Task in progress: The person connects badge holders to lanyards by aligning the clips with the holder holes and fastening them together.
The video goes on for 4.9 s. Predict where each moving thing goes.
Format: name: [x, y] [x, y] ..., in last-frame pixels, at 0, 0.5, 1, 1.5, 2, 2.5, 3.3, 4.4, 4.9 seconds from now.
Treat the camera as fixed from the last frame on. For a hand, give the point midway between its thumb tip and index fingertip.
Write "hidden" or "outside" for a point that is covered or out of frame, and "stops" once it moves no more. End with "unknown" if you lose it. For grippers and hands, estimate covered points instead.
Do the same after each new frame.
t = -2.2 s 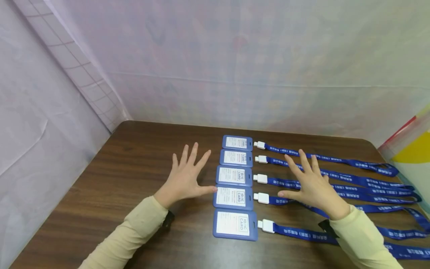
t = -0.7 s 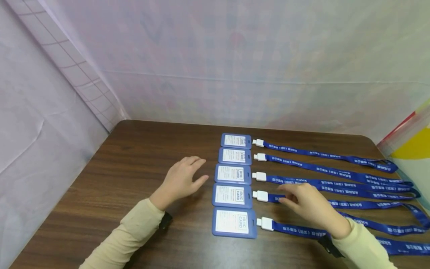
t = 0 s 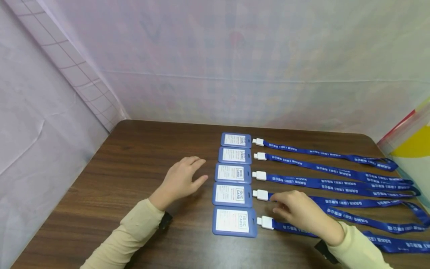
blue lanyard with white clip: [310, 233] [361, 238] [357, 236] stops
right hand: [268, 206] [262, 220] [259, 226] stops

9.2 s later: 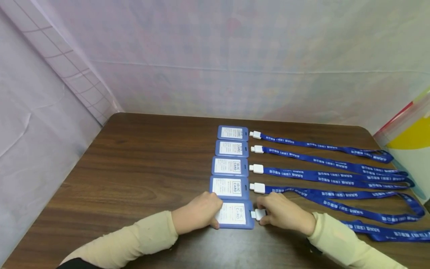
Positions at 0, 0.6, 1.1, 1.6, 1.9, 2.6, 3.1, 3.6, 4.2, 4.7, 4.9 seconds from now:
blue lanyard with white clip: [351, 226] [349, 225] [349, 224] [350, 226] [352, 227] [302, 222] stops
left hand: [215, 221] [214, 221] [213, 219] [214, 215] [216, 204] [211, 185] stops
right hand: [256, 218] [254, 217] [254, 217] [257, 216] [256, 211] [263, 203] [264, 196] [262, 190] [258, 188] [257, 190] [257, 191]

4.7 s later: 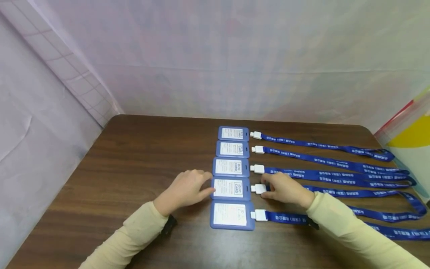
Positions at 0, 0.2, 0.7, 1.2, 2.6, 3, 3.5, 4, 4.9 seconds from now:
left hand: [213, 184] [213, 185] [214, 184] [213, 182] [213, 191] stops

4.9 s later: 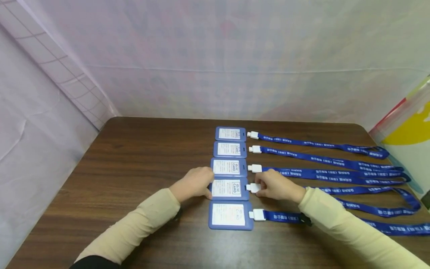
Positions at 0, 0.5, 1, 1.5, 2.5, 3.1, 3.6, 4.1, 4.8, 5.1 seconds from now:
blue lanyard with white clip: [333, 191] [334, 191] [334, 190] [334, 190] [333, 191] [337, 191] [345, 191] stops
left hand: [208, 193] [209, 192] [209, 192] [209, 192] [209, 192] [214, 185] [219, 180] stops
right hand: [253, 191] [252, 191] [253, 191] [253, 191] [252, 191] [255, 188] [258, 183] [257, 175] [254, 169] [253, 170]

